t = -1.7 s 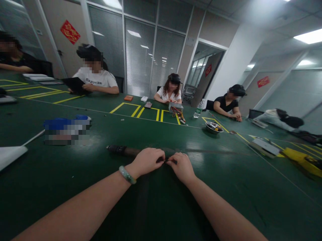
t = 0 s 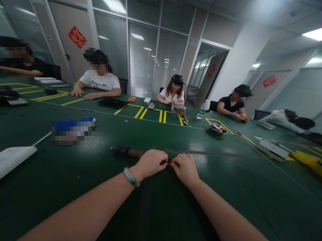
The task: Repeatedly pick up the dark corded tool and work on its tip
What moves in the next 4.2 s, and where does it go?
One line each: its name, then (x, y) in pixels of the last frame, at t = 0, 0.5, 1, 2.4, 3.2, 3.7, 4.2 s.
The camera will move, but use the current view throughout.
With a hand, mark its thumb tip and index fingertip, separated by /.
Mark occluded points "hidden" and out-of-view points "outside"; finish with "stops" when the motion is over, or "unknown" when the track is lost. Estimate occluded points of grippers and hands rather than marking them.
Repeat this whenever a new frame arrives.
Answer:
dark corded electric screwdriver: (141, 155) (141, 155) (143, 155) (138, 153) (218, 158) (240, 166) (279, 180)
left hand: (167, 164)/(167, 163) (167, 163)/(167, 163) (166, 163)/(166, 164) (165, 162)/(165, 162) (167, 168)/(173, 162) (169, 173)/(173, 158) (169, 174)/(173, 157)
right hand: (172, 164)/(173, 164) (172, 162)/(172, 163) (173, 163)/(173, 163) (172, 160)/(167, 157) (238, 170)/(234, 167) unknown

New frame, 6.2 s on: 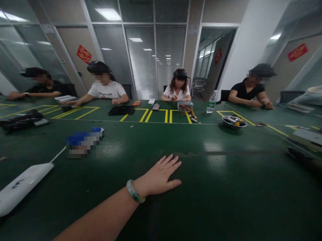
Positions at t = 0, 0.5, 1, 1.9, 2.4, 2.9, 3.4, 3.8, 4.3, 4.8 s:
dark corded electric screwdriver: (309, 163) (250, 165) (214, 167) (128, 175) (137, 175) (139, 182) (146, 182) (140, 181) (139, 180) (135, 180)
left hand: (180, 184)/(183, 163) (181, 185)/(182, 160) (184, 191)/(182, 156) (173, 169)/(175, 164) (173, 169)/(174, 165) stops

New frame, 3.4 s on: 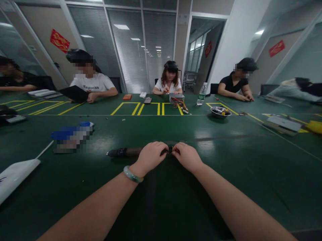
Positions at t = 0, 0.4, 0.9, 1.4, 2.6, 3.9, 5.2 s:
dark corded electric screwdriver: (139, 152) (134, 151) (133, 151) (129, 153) (127, 154) (122, 156) (129, 154)
right hand: (174, 152)/(174, 152) (174, 152)/(175, 151) (173, 151)/(174, 151) (173, 150)/(174, 151) (173, 152)/(174, 154) (170, 149)/(168, 149) (179, 153)/(179, 154)

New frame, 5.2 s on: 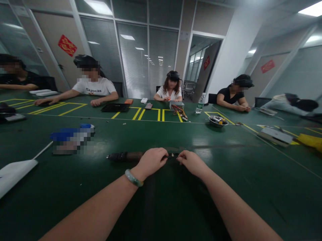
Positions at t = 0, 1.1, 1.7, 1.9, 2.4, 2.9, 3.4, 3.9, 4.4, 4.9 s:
right hand: (179, 159)/(178, 161) (174, 160)/(176, 162) (172, 160)/(173, 161) (172, 160)/(173, 161) (173, 160)/(174, 161) (172, 159)/(173, 160) (171, 158)/(173, 161) (172, 159)/(173, 161) (173, 158)/(174, 158) (171, 156)/(170, 156)

